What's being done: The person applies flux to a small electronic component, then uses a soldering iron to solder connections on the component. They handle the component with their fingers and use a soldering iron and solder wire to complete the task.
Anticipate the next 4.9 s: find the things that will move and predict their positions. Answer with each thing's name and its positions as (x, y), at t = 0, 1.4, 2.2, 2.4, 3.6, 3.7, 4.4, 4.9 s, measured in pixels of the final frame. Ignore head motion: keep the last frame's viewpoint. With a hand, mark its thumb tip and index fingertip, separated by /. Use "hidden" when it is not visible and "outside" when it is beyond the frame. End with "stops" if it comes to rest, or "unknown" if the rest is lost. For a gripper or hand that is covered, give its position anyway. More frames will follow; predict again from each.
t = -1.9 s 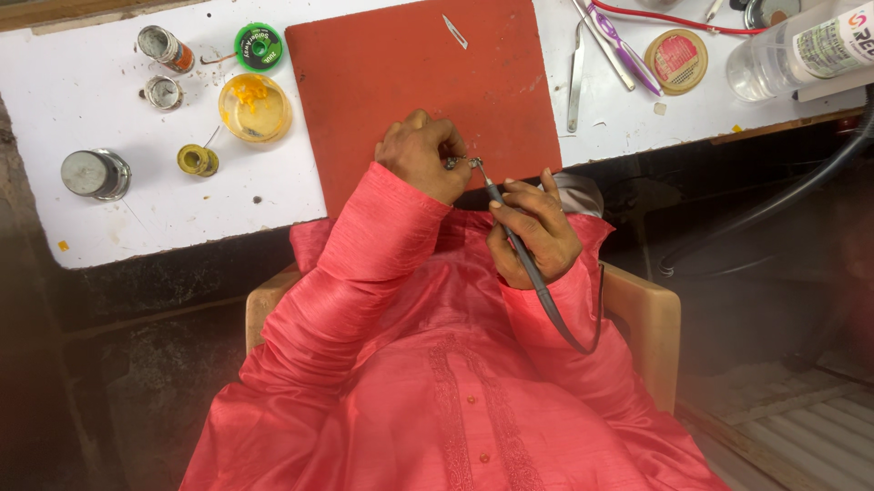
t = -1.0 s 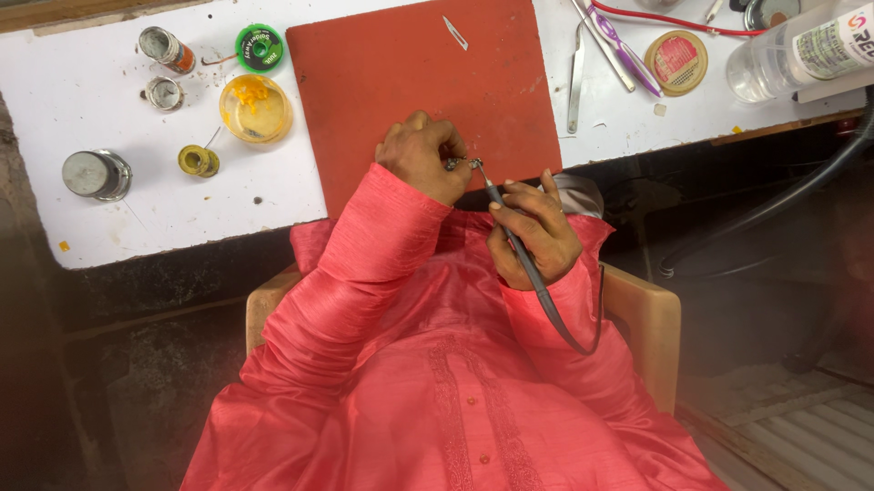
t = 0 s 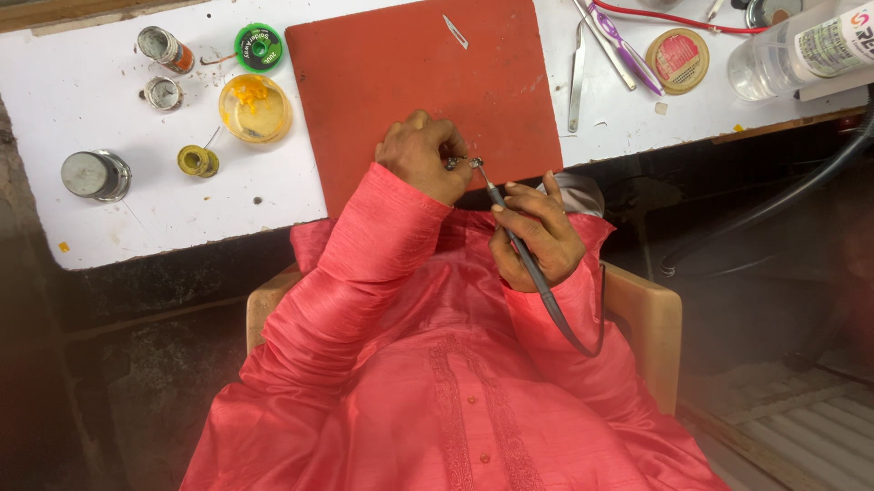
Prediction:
gray soldering iron: (524, 254) (534, 239) (535, 240) (537, 242) (561, 248) (563, 248) (574, 254) (579, 258)
right hand: (504, 223)/(498, 211) (505, 210)/(513, 196) (506, 208)/(512, 196) (509, 210)/(517, 200) (530, 213)/(539, 204) (534, 213)/(543, 206) (543, 220)/(553, 213) (549, 224)/(560, 216)

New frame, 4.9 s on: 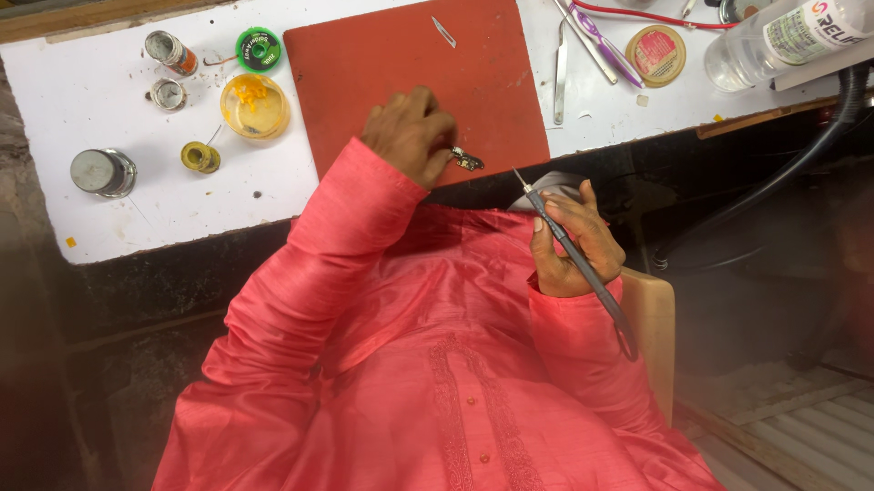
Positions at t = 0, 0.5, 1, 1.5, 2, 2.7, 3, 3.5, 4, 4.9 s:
gray soldering iron: (569, 248) (559, 246) (552, 232) (558, 205) (560, 204) (540, 211) (538, 208) (542, 209) (557, 171) (556, 199)
yellow solder wire spool: (199, 158) (199, 158) (199, 158) (199, 158) (206, 159) (387, 196) (401, 199) (412, 204) (401, 206) (424, 204)
left hand: (446, 154)/(447, 146) (448, 162)/(450, 148) (425, 160)/(417, 152) (246, 169)/(166, 147) (233, 157)/(195, 141) (418, 189)/(398, 172) (434, 191)/(414, 178) (443, 195)/(425, 182) (434, 195)/(414, 184) (455, 192)/(439, 180)
right hand: (540, 216)/(550, 208) (530, 218)/(538, 207) (520, 212)/(530, 202) (548, 201)/(544, 186) (548, 200)/(545, 184) (534, 209)/(530, 194) (531, 207)/(526, 195) (532, 204)/(523, 194) (530, 142)/(532, 127) (548, 196)/(538, 184)

